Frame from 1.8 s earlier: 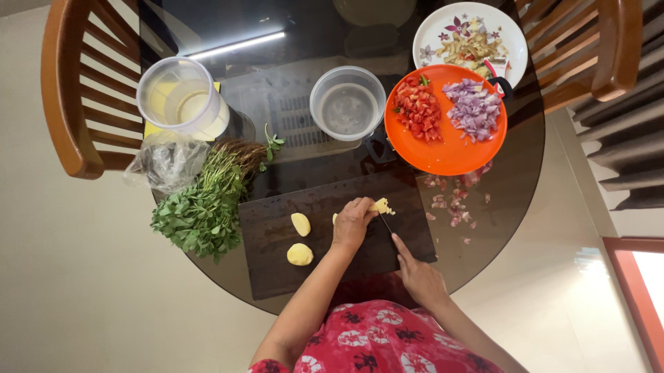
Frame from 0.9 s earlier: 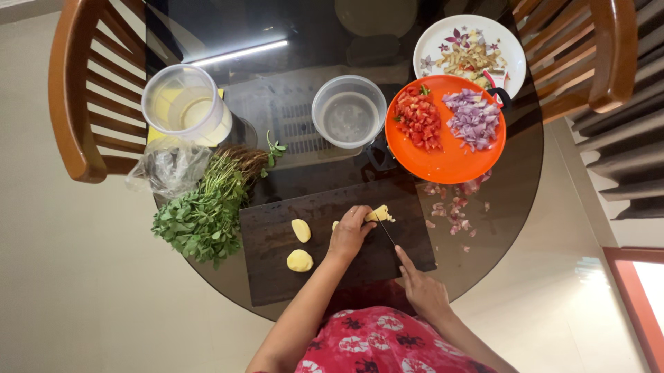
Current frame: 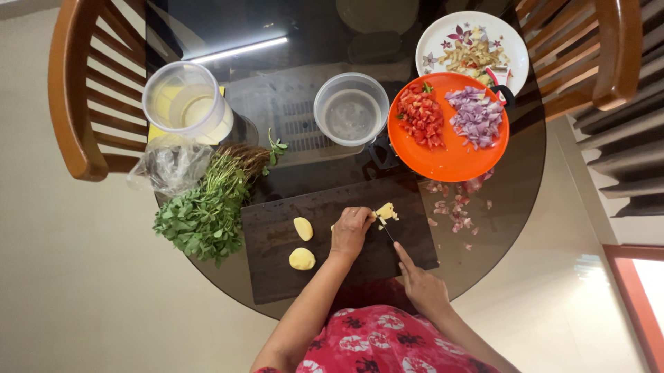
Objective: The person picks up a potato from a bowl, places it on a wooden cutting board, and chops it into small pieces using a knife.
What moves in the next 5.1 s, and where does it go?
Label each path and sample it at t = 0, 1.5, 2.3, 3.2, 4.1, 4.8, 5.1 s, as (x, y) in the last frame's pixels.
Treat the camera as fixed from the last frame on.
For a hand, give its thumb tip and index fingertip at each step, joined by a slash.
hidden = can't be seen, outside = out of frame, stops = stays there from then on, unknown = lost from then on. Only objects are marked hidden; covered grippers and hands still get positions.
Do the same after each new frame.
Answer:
kitchen knife: (389, 234) (393, 235) (396, 218) (405, 218) (382, 222) (377, 219) (375, 218)
chopped potato bits: (383, 212) (386, 212) (403, 206) stops
peeled potato wedge: (332, 228) hidden (357, 221) (391, 211) (365, 215) stops
left hand: (373, 218)/(369, 216) (370, 215)/(368, 210) (352, 227)/(355, 210) (395, 216)/(394, 207) (365, 228)/(362, 214) stops
right hand: (400, 268)/(398, 242) (404, 272)/(402, 246) (405, 255)/(406, 229) (417, 250)/(417, 230) (395, 255)/(394, 232) (390, 251)/(387, 228) (389, 248)/(385, 225)

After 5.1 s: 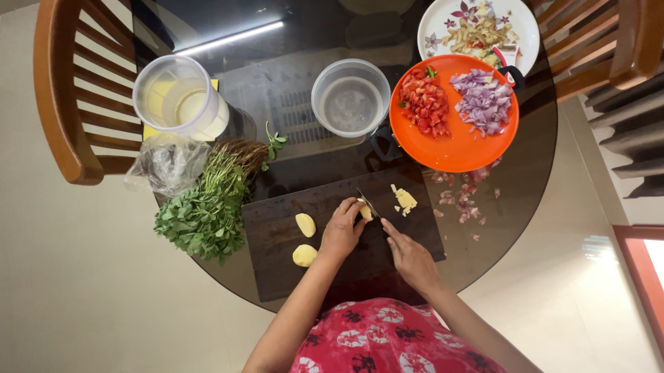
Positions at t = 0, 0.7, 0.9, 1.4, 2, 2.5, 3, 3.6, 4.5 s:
kitchen knife: (375, 210) (382, 223) (373, 216) (366, 207) (401, 225) (388, 208) (384, 213) (380, 214) (381, 223)
right hand: (389, 240)/(384, 217) (396, 255)/(393, 232) (387, 246)/(384, 224) (380, 238)/(376, 215) (415, 259)/(415, 237) (399, 243)/(399, 220) (397, 247)/(396, 224) (395, 249)/(391, 224) (394, 257)/(392, 232)

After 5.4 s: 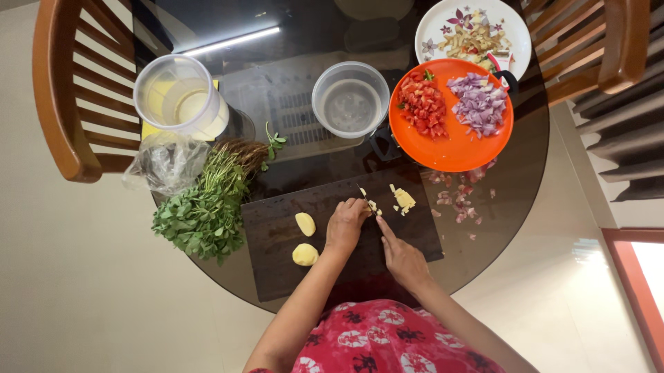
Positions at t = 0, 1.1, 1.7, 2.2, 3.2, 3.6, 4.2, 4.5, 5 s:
kitchen knife: (373, 210) (379, 226) (372, 217) (377, 224) (370, 219) (373, 224) (391, 233) (379, 223) (397, 215)
peeled potato wedge: (371, 206) (370, 205) (370, 204) (371, 206) (368, 203) (369, 204) (371, 204) (372, 203) (398, 201)
oval peeled potato piece: (305, 223) (305, 223) (305, 223) (305, 223) (305, 223) (305, 223) (305, 223) (305, 223) (319, 221)
left hand: (369, 212)/(365, 208) (367, 213)/(361, 209) (364, 215)/(362, 211) (366, 217)/(361, 211) (362, 213)/(358, 212) (363, 214)/(357, 213) (370, 218)/(367, 216) (363, 213)/(361, 212) (325, 229)/(321, 210)
right hand: (383, 241)/(381, 217) (393, 259)/(390, 233) (385, 249)/(381, 223) (391, 256)/(388, 232) (385, 249)/(379, 223) (387, 256)/(383, 230) (405, 269)/(402, 244) (392, 253)/(390, 227) (406, 249)/(408, 223)

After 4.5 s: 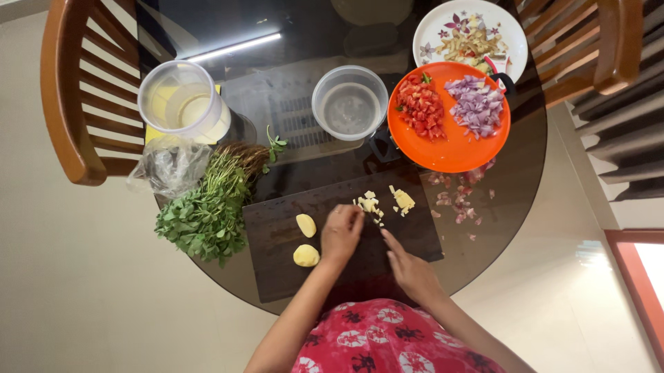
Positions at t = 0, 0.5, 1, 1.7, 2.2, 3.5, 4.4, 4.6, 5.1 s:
kitchen knife: (378, 224) (395, 216) (403, 222) (424, 227) (370, 210) (364, 214) stops
peeled potato wedge: (370, 204) (396, 202) stops
oval peeled potato piece: (306, 225) (318, 222) (349, 210) (348, 213) (358, 206) (357, 209) (360, 211) stops
left hand: (361, 214)/(359, 213) (324, 230)/(320, 212) (350, 217)/(353, 195) (358, 218)/(359, 192) (362, 217)/(355, 195) (354, 217)/(348, 193) (359, 213)/(350, 205) stops
right hand: (390, 254)/(388, 227) (404, 250)/(406, 224) (412, 255)/(410, 230) (435, 259)/(437, 233) (383, 242)/(382, 218) (378, 245)/(375, 221) stops

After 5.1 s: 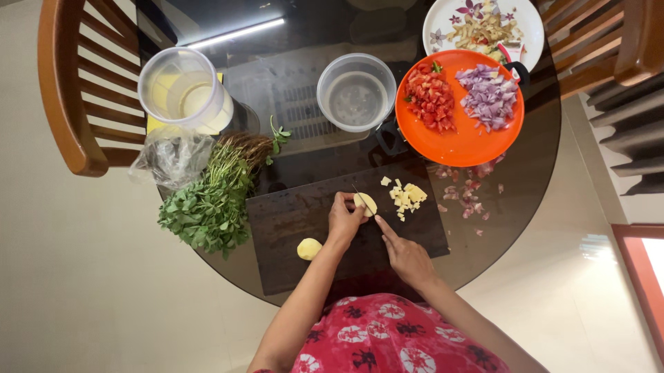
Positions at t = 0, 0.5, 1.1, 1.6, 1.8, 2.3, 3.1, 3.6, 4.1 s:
kitchen knife: (368, 207) (369, 211) (379, 228) (404, 217) (404, 217) (400, 216) (379, 213) (379, 209) (372, 201)
peeled potato wedge: hidden hidden (356, 206) (307, 211) stops
left hand: (364, 206)/(356, 199) (363, 206)/(356, 199) (356, 208)/(353, 191) (353, 202)/(339, 182) (383, 207)/(374, 189) (364, 230)/(370, 207) (360, 221)/(356, 206) (366, 210)/(364, 197) (368, 212)/(366, 197)
right hand: (385, 241)/(380, 215) (384, 241)/(378, 217) (398, 261)/(394, 237) (413, 249)/(413, 225) (413, 247)/(414, 224) (407, 246)/(408, 222) (393, 247)/(392, 222) (392, 240)/(388, 216) (389, 233)/(383, 209)

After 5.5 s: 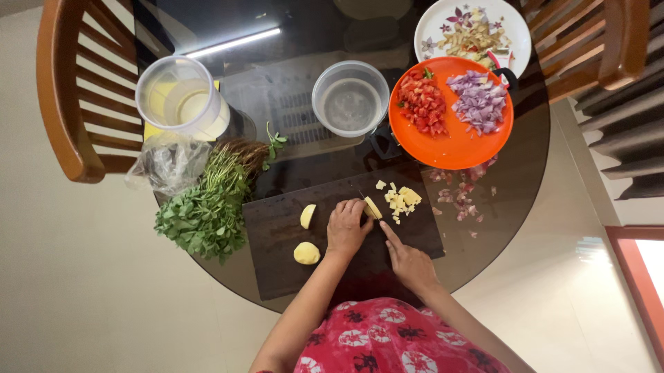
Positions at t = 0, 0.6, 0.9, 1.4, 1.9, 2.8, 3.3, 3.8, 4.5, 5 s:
kitchen knife: (373, 211) (378, 218) (376, 217) (384, 231) (390, 220) (381, 214) (379, 206) (378, 206) (375, 204) (382, 220)
right hand: (387, 245)/(383, 222) (391, 252)/(387, 227) (390, 249)/(385, 224) (401, 265)/(396, 240) (403, 256)/(403, 230) (392, 248)/(390, 223) (389, 240)/(388, 216) (386, 239)/(387, 215) (385, 238)/(385, 214) (392, 252)/(392, 227)

